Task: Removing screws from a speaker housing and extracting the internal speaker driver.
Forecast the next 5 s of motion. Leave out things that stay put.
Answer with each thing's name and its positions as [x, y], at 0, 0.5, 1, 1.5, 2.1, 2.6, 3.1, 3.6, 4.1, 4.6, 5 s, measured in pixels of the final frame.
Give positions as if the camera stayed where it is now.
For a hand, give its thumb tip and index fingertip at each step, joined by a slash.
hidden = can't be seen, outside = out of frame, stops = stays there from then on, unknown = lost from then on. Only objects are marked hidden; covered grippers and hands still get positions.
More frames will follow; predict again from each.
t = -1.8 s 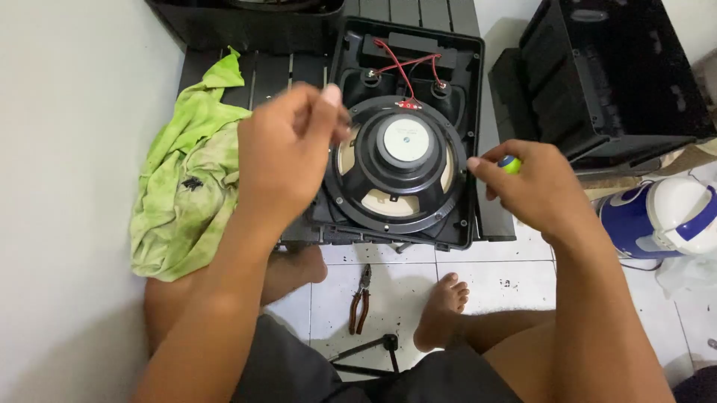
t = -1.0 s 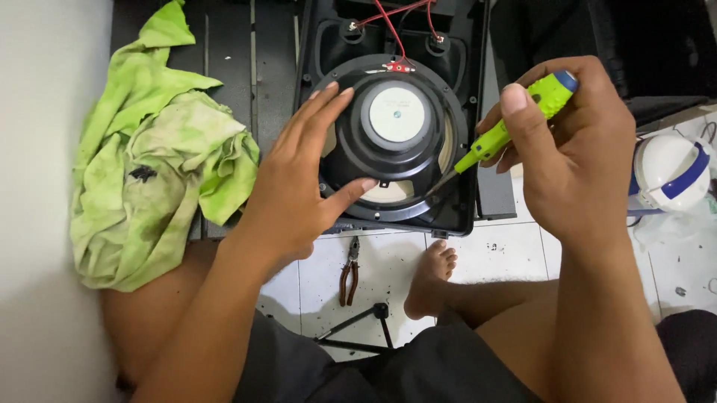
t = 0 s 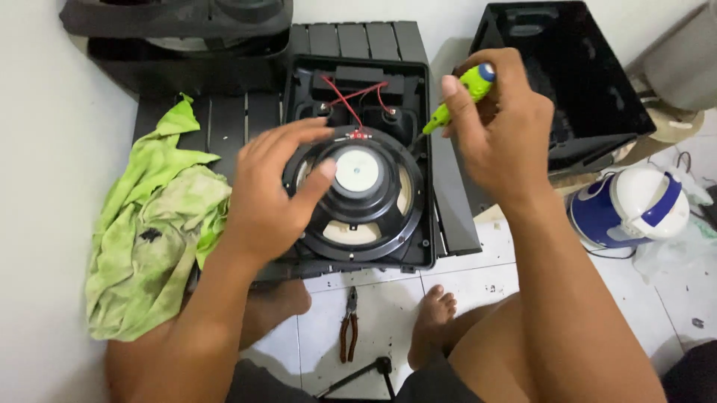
green screwdriver with blue cap: [448, 110] [432, 99] [421, 97] [425, 84] [422, 87] [423, 84] [417, 86] [411, 99] [417, 98] [415, 107] [413, 101]
left hand: [330, 170]/[329, 138] [409, 89]/[415, 92] [397, 126]/[420, 98] [411, 112]/[420, 96] [406, 117]/[409, 96] [402, 120]/[414, 95] [409, 119]/[409, 94] [407, 129]/[409, 111] [407, 126]/[408, 108] [409, 123]/[411, 114] [417, 118]/[414, 111]
right hand: [447, 84]/[464, 71] [420, 78]/[443, 65] [409, 87]/[418, 49] [406, 86]/[438, 71] [403, 93]/[426, 78] [400, 68]/[428, 68] [408, 78]/[424, 64] [412, 79]/[429, 76] [409, 87]/[424, 73] [410, 67]/[455, 93] [411, 76]/[429, 80]

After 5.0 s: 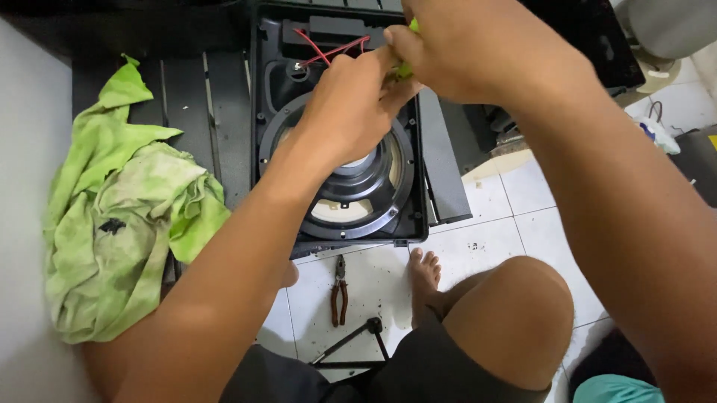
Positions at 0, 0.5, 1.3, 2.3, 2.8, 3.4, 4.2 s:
green screwdriver with blue cap: [406, 65] hidden hidden hidden [420, 56] [407, 30] hidden
left hand: [411, 85]/[407, 76] [397, 89]/[397, 84] [401, 89]/[401, 86] [397, 95]/[403, 86] [410, 88]/[412, 71] [392, 94]/[403, 71] [390, 86]/[409, 53]
right hand: [403, 35]/[423, 39] [412, 30]/[425, 33] [413, 8]/[439, 14] [403, 45]/[436, 22] [418, 48]/[426, 50] [397, 35]/[419, 44] [419, 51]/[418, 48]

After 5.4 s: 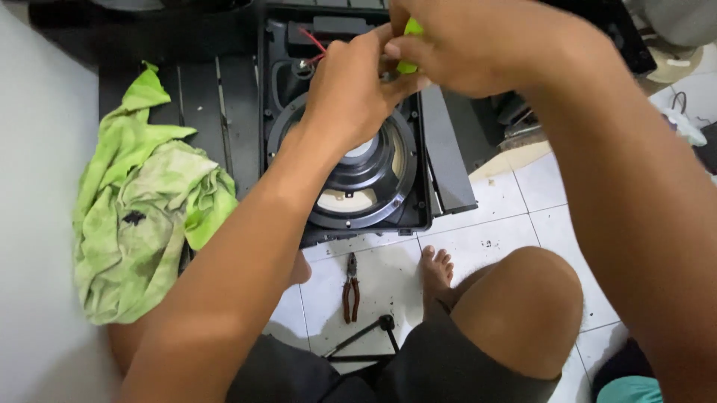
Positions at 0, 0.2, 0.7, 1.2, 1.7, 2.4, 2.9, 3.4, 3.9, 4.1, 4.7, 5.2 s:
green screwdriver with blue cap: [409, 50] [408, 47] [400, 47] [412, 29] [403, 53] [403, 25] [413, 31] [407, 45] [412, 29] [413, 44] [403, 22] [403, 33]
left hand: [416, 84]/[412, 45] [412, 78]/[406, 76] [406, 82]/[388, 69] [410, 71]/[410, 59] [408, 77]/[400, 55] [401, 74]/[391, 53] [414, 68]/[412, 46] [414, 82]/[415, 52] [405, 71]/[391, 67] [422, 78]/[410, 58] [406, 70]/[389, 59] [399, 74]/[402, 37]
right hand: [404, 48]/[408, 41] [407, 41]/[413, 31] [387, 25]/[411, 43] [408, 43]/[426, 52] [415, 51]/[435, 58] [397, 38]/[409, 21] [418, 43]/[421, 46] [406, 36]/[424, 50] [405, 39]/[436, 61] [412, 37]/[426, 56] [401, 38]/[427, 67] [393, 57]/[404, 44]

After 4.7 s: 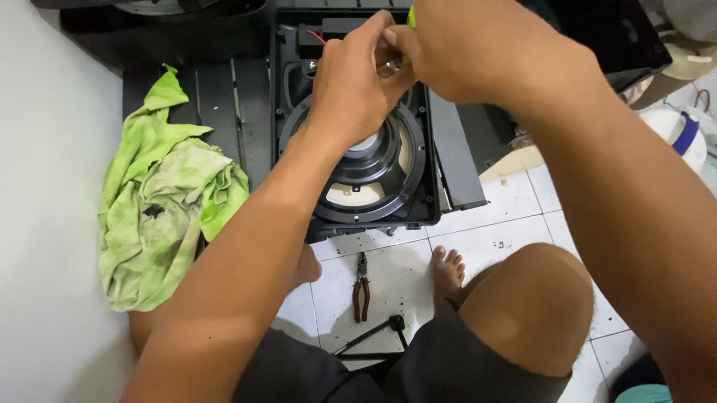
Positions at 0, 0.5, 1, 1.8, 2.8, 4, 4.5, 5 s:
green screwdriver with blue cap: [411, 20] [411, 31] [410, 40] [413, 35] [397, 28] hidden [419, 26] [421, 33]
left hand: [414, 67]/[397, 57] [407, 71]/[410, 35] [415, 77]/[415, 62] [419, 73]/[421, 36] [406, 70]/[395, 48] [398, 67]/[401, 57] [412, 68]/[412, 40] [413, 65]/[422, 30]
right hand: [410, 35]/[435, 64] [402, 55]/[413, 42] [428, 52]/[419, 49] [420, 57]/[414, 48] [391, 31]/[434, 55] [392, 48]/[405, 48] [398, 31]/[414, 23] [426, 42]/[420, 21]

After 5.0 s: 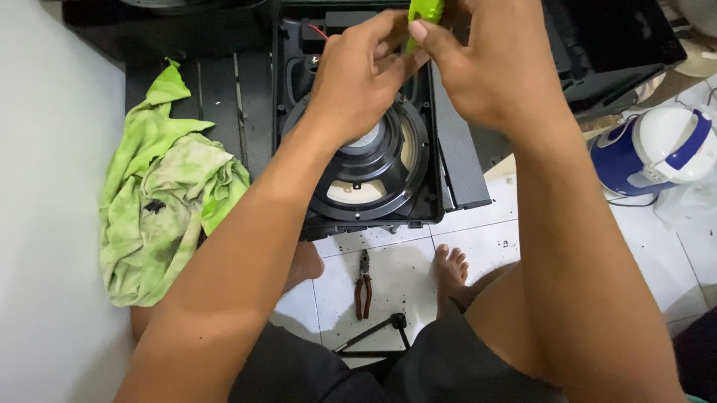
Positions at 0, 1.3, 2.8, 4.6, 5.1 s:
green screwdriver with blue cap: [420, 22] [418, 28] [447, 51] hidden hidden
left hand: [411, 56]/[421, 19] [428, 63]/[406, 40] [402, 76]/[413, 38] [205, 218]/[219, 202] [278, 200]/[288, 194]
right hand: [425, 32]/[419, 10] [414, 17]/outside [424, 67]/[428, 49] unknown

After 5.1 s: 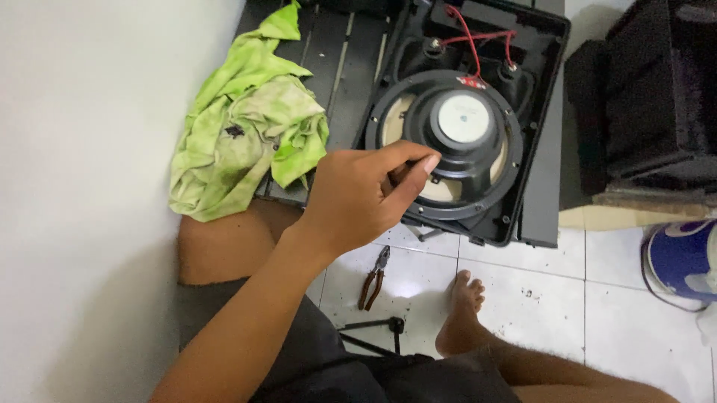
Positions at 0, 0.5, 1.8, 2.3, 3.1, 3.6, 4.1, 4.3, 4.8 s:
green screwdriver with blue cap: hidden [702, 226] [597, 179] [600, 176] [581, 174] [570, 181] [547, 195] [548, 193] [551, 187]
left hand: [425, 160]/[431, 159] [496, 235]/[498, 208] [518, 229]/[508, 216] [533, 148]/[537, 98] [526, 128]/[522, 100] [525, 126]/[522, 94] [532, 136]/[512, 94] [525, 137]/[508, 95] [520, 133]/[500, 94]

